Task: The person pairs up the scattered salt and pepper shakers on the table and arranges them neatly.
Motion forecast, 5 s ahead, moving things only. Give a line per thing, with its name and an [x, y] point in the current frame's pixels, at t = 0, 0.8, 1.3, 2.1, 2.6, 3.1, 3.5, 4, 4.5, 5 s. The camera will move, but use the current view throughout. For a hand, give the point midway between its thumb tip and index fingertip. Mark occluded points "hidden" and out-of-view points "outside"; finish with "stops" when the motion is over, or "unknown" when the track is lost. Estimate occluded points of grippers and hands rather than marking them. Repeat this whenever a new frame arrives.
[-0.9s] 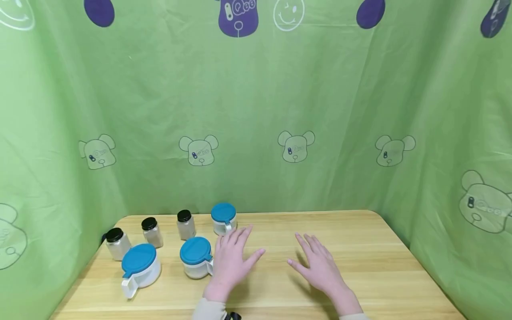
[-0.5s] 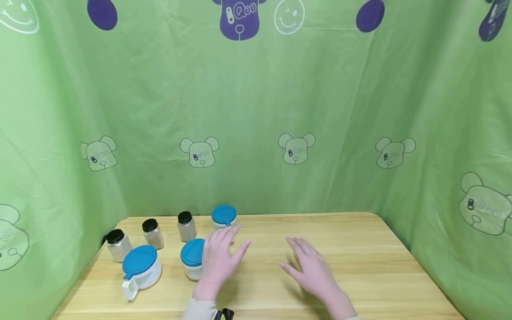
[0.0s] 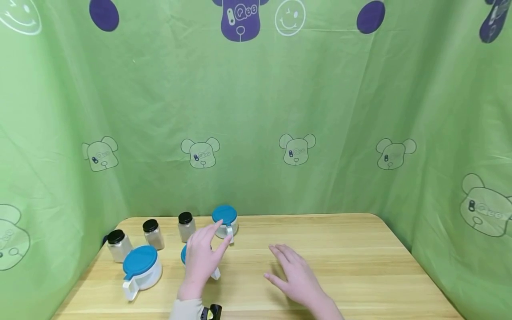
white seasoning pot with blue lid: [185, 256] [185, 256] [185, 256] [185, 256] [185, 256] [196, 252] [196, 253] [202, 251] [206, 251] [207, 251]
left hand: [240, 227] [220, 223] [211, 219] [202, 212] [199, 210] [198, 212] [198, 214] [198, 216] [197, 218] [198, 220]
right hand: [280, 257] [260, 265] [247, 258] [228, 250] [217, 250] [211, 250] [210, 250] [215, 251] [217, 251] [219, 250]

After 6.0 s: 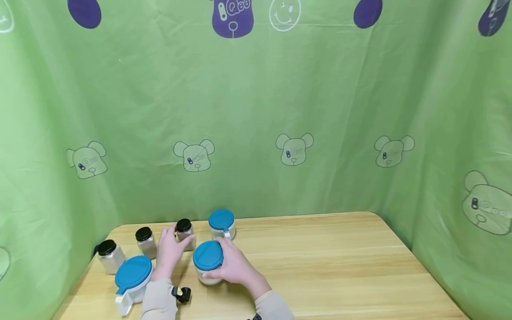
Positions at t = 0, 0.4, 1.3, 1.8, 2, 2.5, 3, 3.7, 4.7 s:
white seasoning pot with blue lid: [209, 261] [211, 259] [222, 249] [229, 245] [230, 246] [237, 246] [246, 245] [256, 247] [271, 247]
glass shaker with black cap: [186, 234] [187, 236] [189, 238] [190, 237] [191, 238] [196, 237] [204, 237] [216, 242] [233, 248]
left hand: [198, 227] [200, 230] [202, 230] [204, 230] [206, 230] [211, 230] [219, 230] [230, 235] [248, 241]
right hand: [221, 254] [223, 251] [234, 241] [239, 238] [241, 239] [248, 238] [258, 237] [268, 240] [283, 240]

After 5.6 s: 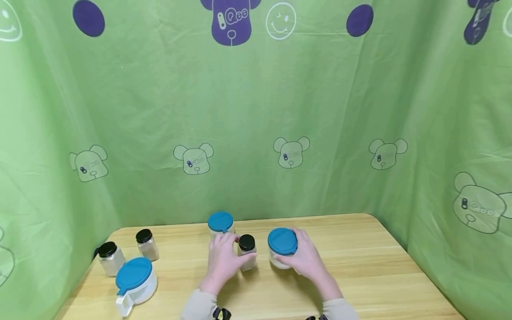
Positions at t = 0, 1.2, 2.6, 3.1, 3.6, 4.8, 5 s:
white seasoning pot with blue lid: [282, 246] [303, 244] [328, 240] [337, 240] [345, 242] [355, 246] [356, 247]
glass shaker with black cap: [247, 252] [262, 252] [289, 246] [299, 247] [307, 246] [323, 246] [325, 246]
left hand: [262, 245] [276, 245] [303, 240] [314, 241] [322, 240] [338, 239] [340, 239]
right hand: [294, 239] [316, 236] [341, 232] [351, 233] [359, 235] [370, 239] [370, 240]

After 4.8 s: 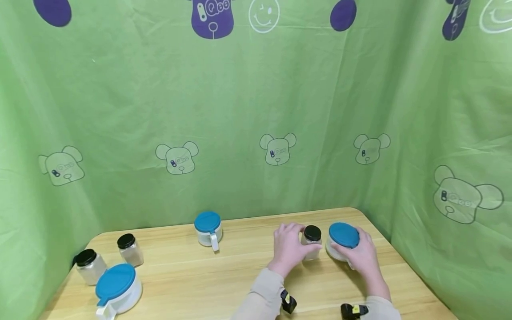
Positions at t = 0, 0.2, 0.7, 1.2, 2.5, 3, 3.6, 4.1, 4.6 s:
glass shaker with black cap: [311, 243] [313, 243] [317, 243] [321, 243] stops
left hand: [326, 235] [328, 234] [331, 236] [335, 236] [337, 239] [337, 241] [335, 239] [328, 239] [314, 242]
right hand: [356, 233] [357, 234] [357, 235] [357, 236] [358, 236] [358, 236] [359, 233] [362, 225] [356, 222]

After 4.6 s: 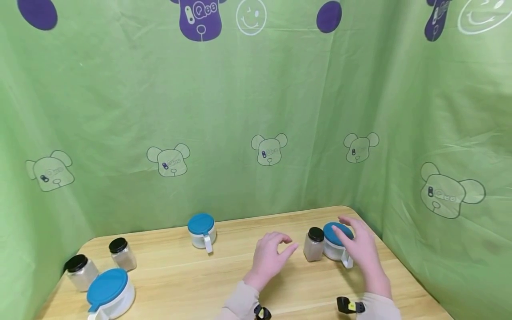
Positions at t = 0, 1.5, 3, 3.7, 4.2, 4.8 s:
left hand: [306, 241] [257, 253] [212, 229] [171, 220] [155, 225] [125, 239]
right hand: [347, 220] [301, 225] [254, 255] [233, 278] [222, 291] [207, 295]

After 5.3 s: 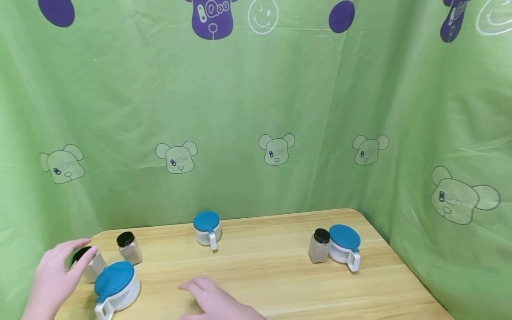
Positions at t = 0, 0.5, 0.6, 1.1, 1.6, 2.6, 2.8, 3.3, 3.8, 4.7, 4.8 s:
white seasoning pot with blue lid: [118, 286] [118, 286] [118, 286] [118, 286] [118, 286] [115, 283] [118, 281] [127, 275] stops
left hand: [109, 242] [99, 248] [98, 248] [97, 248] [94, 253] [108, 252] stops
right hand: [192, 299] [171, 302] [168, 303] [153, 301] [137, 300] [129, 302] [135, 295] [145, 279] [145, 269] stops

